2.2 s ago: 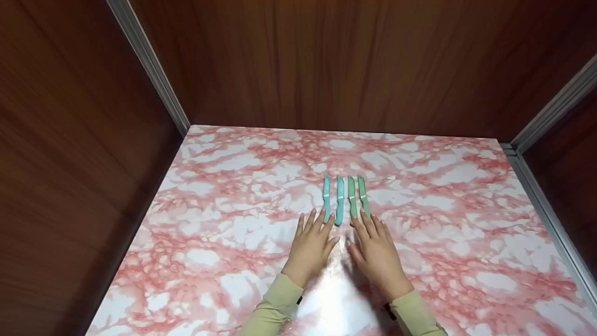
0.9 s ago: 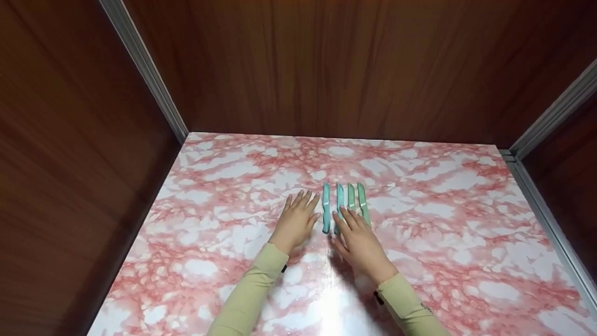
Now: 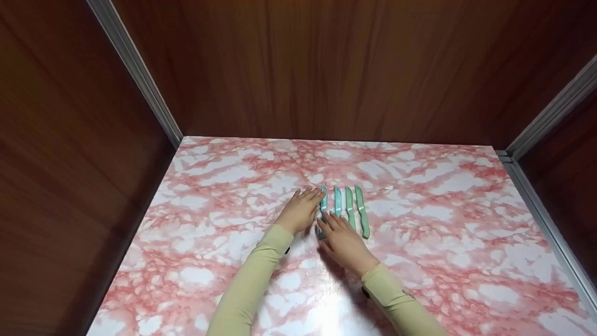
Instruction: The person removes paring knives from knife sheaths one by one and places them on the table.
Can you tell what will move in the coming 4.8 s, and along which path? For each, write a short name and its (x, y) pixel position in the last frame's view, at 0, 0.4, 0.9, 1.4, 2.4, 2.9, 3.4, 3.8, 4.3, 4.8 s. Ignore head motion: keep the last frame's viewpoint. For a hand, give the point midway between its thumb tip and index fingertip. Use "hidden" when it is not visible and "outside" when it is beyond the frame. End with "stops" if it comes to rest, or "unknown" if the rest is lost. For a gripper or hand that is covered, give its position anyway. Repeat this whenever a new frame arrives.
left hand: (326, 197) (327, 202) (327, 205) (328, 206) (329, 205) (329, 204) (333, 203) (334, 206) stops

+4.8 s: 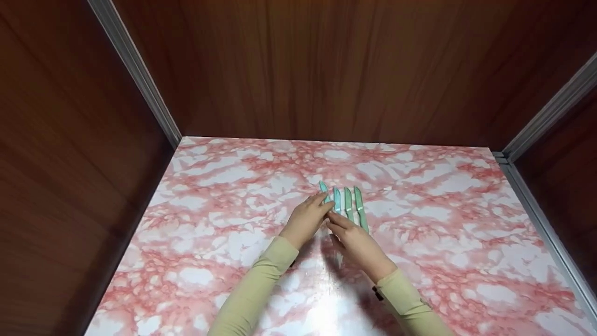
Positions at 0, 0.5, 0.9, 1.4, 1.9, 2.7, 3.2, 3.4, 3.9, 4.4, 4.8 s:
teal-handled paring knife: (330, 210) (332, 211) (335, 217) (340, 223) (348, 230) (352, 237) (356, 242) stops
teal knife sheath: (325, 192) (323, 192) (316, 201) (313, 213) (315, 223) (324, 235) (328, 239) (328, 239) hidden hidden hidden
left hand: (337, 207) (340, 209) (342, 216) (341, 221) (344, 227) (356, 233) (360, 233) (361, 235) (361, 240) stops
right hand: (332, 226) (339, 231) (350, 236) (359, 238) (365, 240) stops

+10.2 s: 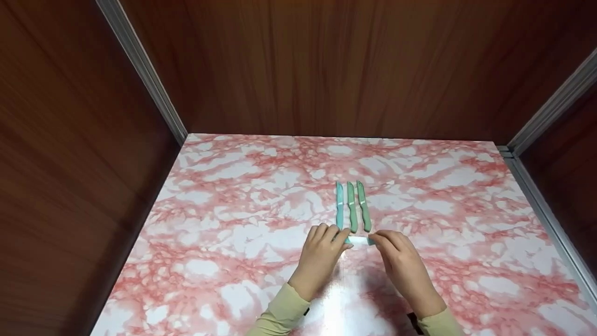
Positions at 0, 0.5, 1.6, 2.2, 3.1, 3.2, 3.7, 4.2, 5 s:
left hand: (355, 236) (354, 235) (349, 234) (343, 229) (340, 235) (341, 237) stops
right hand: (377, 239) (379, 239) (386, 239) (388, 239) (377, 242) (376, 242) (372, 242) (369, 240) (362, 239)

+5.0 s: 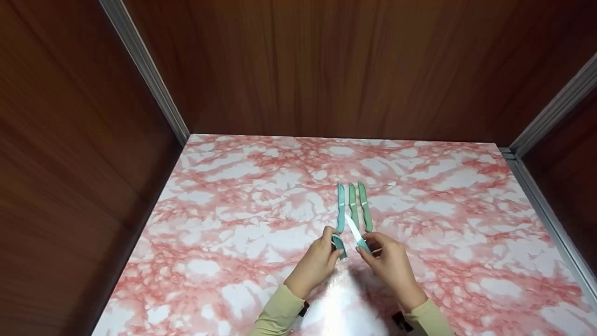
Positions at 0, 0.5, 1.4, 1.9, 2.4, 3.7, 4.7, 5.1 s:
teal-handled paring knife: (361, 243) (357, 240) (353, 233) (348, 227) (341, 221) (334, 228) (334, 238) (334, 237)
teal knife sheath: (339, 246) (338, 244) (330, 237) (325, 232) (321, 224) (318, 229) (322, 238) (322, 239)
left hand: (346, 239) (344, 236) (335, 229) (330, 222) (327, 215) (323, 219) (328, 229) (328, 231)
right hand: (363, 240) (358, 238) (353, 231) (349, 225) (344, 218) (337, 224) (338, 233) (337, 234)

